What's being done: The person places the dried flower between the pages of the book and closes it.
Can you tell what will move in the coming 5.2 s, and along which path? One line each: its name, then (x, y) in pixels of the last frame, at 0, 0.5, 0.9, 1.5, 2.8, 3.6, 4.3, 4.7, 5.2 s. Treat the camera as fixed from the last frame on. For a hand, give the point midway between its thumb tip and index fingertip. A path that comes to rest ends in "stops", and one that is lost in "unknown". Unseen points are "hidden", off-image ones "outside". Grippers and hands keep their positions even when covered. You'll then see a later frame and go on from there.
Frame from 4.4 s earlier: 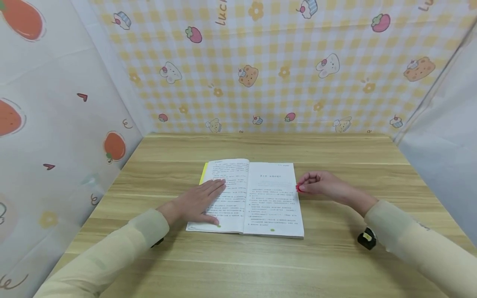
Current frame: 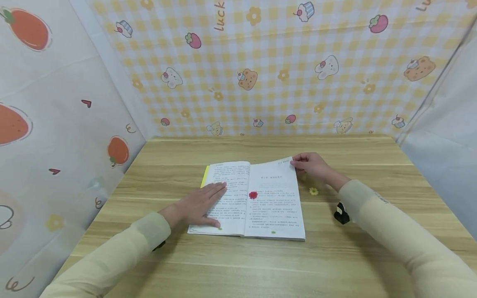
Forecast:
right hand: (290, 163) (281, 165) (259, 172) (241, 202) (235, 204) (235, 204) (272, 190) (296, 187) (310, 189)

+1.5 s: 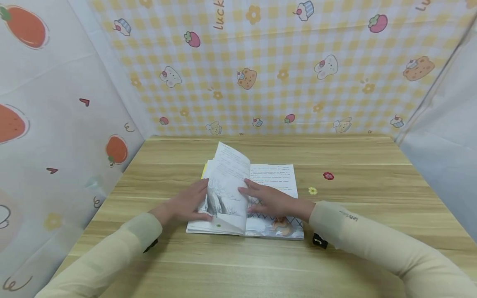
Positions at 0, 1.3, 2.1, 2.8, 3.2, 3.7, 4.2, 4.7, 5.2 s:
left hand: (210, 202) (224, 201) (225, 206) unknown
right hand: (240, 201) (234, 204) (234, 204) (271, 189) (295, 187) (309, 188) stops

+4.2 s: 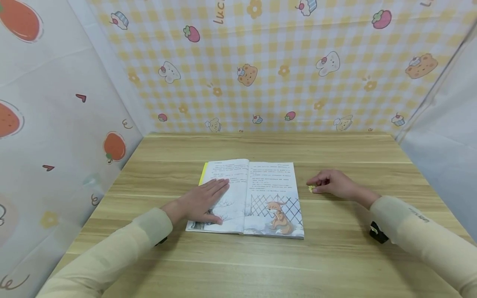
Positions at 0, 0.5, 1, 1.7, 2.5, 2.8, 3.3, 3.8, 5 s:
yellow dried flower: (311, 189) (311, 189) (310, 187) (289, 184) (259, 192) (254, 193) stops
right hand: (309, 188) (310, 190) (309, 187) (286, 184) (257, 192) (252, 193) (251, 194) (250, 194) (282, 167)

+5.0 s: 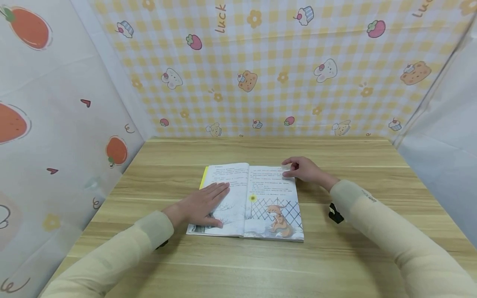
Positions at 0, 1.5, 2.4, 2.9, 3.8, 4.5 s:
right hand: (281, 170) (286, 167) (278, 181) (253, 189) (238, 196) (232, 199)

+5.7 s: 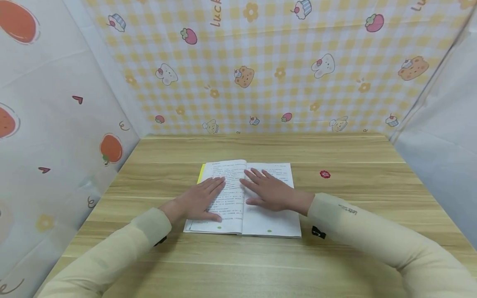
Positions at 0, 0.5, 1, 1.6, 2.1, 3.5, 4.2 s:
dark pink dried flower: (325, 174) (325, 174) (325, 174) (325, 174) (324, 173) (313, 169) (277, 179)
right hand: (241, 192) (283, 173) (318, 161) (323, 171) (323, 173) (313, 171) (276, 179)

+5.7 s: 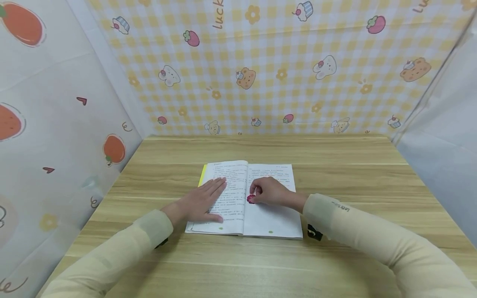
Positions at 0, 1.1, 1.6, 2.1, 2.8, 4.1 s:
book with yellow cover: (245, 199) (245, 199) (245, 199) (245, 198) (249, 196) (265, 196)
right hand: (248, 200) (282, 183) unknown

